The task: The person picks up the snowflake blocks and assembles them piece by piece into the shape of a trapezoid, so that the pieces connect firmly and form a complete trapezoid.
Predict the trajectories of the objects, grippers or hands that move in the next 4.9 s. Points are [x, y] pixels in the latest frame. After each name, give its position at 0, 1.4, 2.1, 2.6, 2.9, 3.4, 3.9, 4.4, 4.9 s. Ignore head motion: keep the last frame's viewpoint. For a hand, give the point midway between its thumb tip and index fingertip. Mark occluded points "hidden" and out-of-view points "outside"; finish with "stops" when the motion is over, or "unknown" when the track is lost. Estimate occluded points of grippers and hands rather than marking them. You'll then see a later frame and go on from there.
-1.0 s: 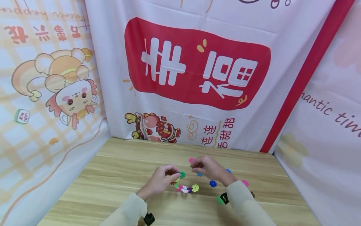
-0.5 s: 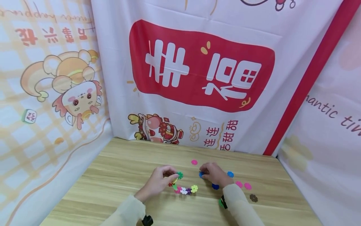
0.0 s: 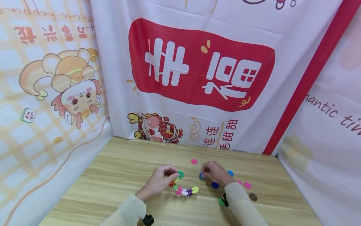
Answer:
blue snowflake block: [202, 176] [192, 176] [190, 177] [190, 178] [191, 176] [189, 176] stops
pink snowflake block: [194, 161] [194, 161] [194, 161] [194, 161] [194, 161] [194, 161] [194, 161] [195, 164] [196, 170]
left hand: [177, 174] [182, 177] [182, 178] [182, 178] [187, 176] stops
right hand: [199, 175] [192, 176] [190, 175] [190, 176] [191, 174] [190, 172] [191, 161] [190, 165] [194, 169]

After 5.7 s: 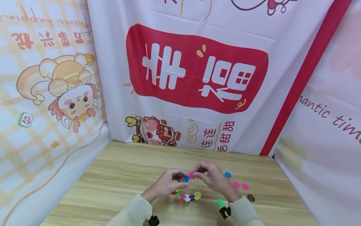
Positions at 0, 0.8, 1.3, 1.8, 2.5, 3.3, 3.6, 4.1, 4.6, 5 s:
pink snowflake block: [192, 175] [189, 176] [190, 177] [187, 175] [188, 174] [189, 176] [189, 175] [189, 175] [187, 175] [185, 178]
dark blue snowflake block: [212, 187] [212, 187] [212, 187] [212, 187] [214, 186] [212, 185] [203, 172] [196, 172] [193, 173] [190, 177]
right hand: [190, 174] [187, 176] [189, 175] [209, 182] [211, 189] [210, 183] [203, 173] [196, 172] [193, 174] [190, 177]

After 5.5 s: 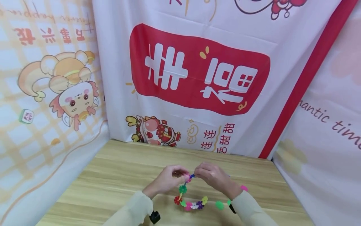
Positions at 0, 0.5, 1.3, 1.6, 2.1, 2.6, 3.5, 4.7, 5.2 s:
multicolored snowflake block chain: [179, 200] [178, 200] [177, 198] [178, 198] [178, 198] [179, 198] [187, 198] [182, 198] [182, 198]
dark blue snowflake block: [192, 176] [191, 177] [189, 175] [190, 177] [192, 177] [191, 177] [193, 179] [184, 178] [185, 178]
light green snowflake block: [219, 205] [219, 205] [219, 205] [219, 203] [205, 181] [199, 175] [197, 173] [188, 171] [189, 172]
right hand: [192, 176] [198, 180] [215, 204] [216, 200] [203, 179] [197, 173] [193, 172] [207, 178] [206, 174]

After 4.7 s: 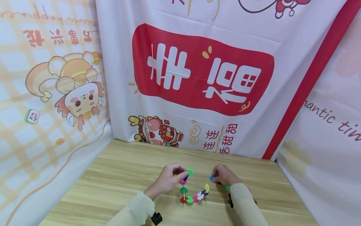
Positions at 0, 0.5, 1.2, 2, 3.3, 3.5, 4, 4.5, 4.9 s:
multicolored snowflake block chain: [184, 198] [184, 199] [185, 200] [185, 200] [191, 201] [180, 195] [184, 198] stops
blue snowflake block: [212, 178] [209, 176] [202, 169] [200, 173] [195, 172] [196, 172] stops
brown snowflake block: [219, 181] [219, 181] [219, 181] [219, 181] [219, 181] [219, 181] [219, 181] [220, 182] [216, 174]
left hand: [186, 173] [187, 173] [189, 173] [190, 173] [195, 172] [195, 173] stops
right hand: [210, 178] [208, 175] [202, 173] [200, 175] [196, 173] [200, 171] [216, 181] [216, 182] [214, 175]

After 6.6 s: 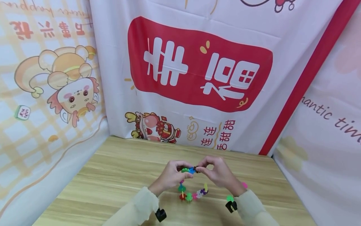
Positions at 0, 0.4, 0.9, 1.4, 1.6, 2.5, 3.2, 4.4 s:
multicolored snowflake block chain: [183, 196] [197, 205] [195, 203] [196, 203] [196, 203] [190, 212] [189, 214] [186, 213]
blue snowflake block: [182, 185] [189, 193] [187, 191] [188, 190] [188, 190] [184, 196] [184, 196] [180, 198]
pink snowflake block: [182, 181] [186, 188] [184, 186] [184, 185] [184, 184] [181, 190] [182, 190] [177, 192]
light green snowflake block: [185, 171] [188, 179] [185, 176] [186, 176] [186, 176] [185, 179] [185, 179] [181, 181]
light green snowflake block: [226, 184] [226, 184] [226, 184] [226, 184] [226, 184] [205, 166] [199, 168] [196, 168]
right hand: [194, 169] [192, 167] [214, 173] [221, 184] [222, 185] [203, 166] [197, 167] [224, 191]

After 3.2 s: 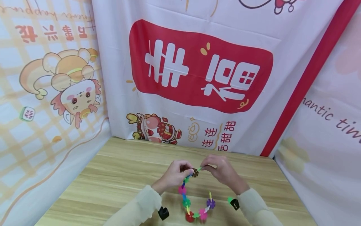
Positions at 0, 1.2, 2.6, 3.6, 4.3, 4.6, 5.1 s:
blue snowflake block: [184, 197] [181, 199] [180, 197] [179, 200] [180, 204] [180, 206] [180, 207]
pink snowflake block: [182, 190] [178, 192] [178, 191] [176, 194] [176, 198] [176, 201] [176, 202]
dark blue snowflake block: [183, 185] [180, 186] [179, 185] [178, 188] [176, 191] [177, 194] [176, 195]
light green snowflake block: [186, 180] [182, 182] [181, 182] [180, 184] [176, 184] [177, 186] [176, 188]
brown snowflake block: [195, 173] hidden hidden hidden [184, 177] stops
light green snowflake block: [200, 169] [196, 168] [195, 169] [192, 171] hidden hidden hidden
light green snowflake block: [230, 200] [230, 200] [201, 166] [195, 167] [191, 167] stops
right hand: [198, 168] [225, 192] [200, 166] [193, 167] [220, 166] [224, 171] [224, 176]

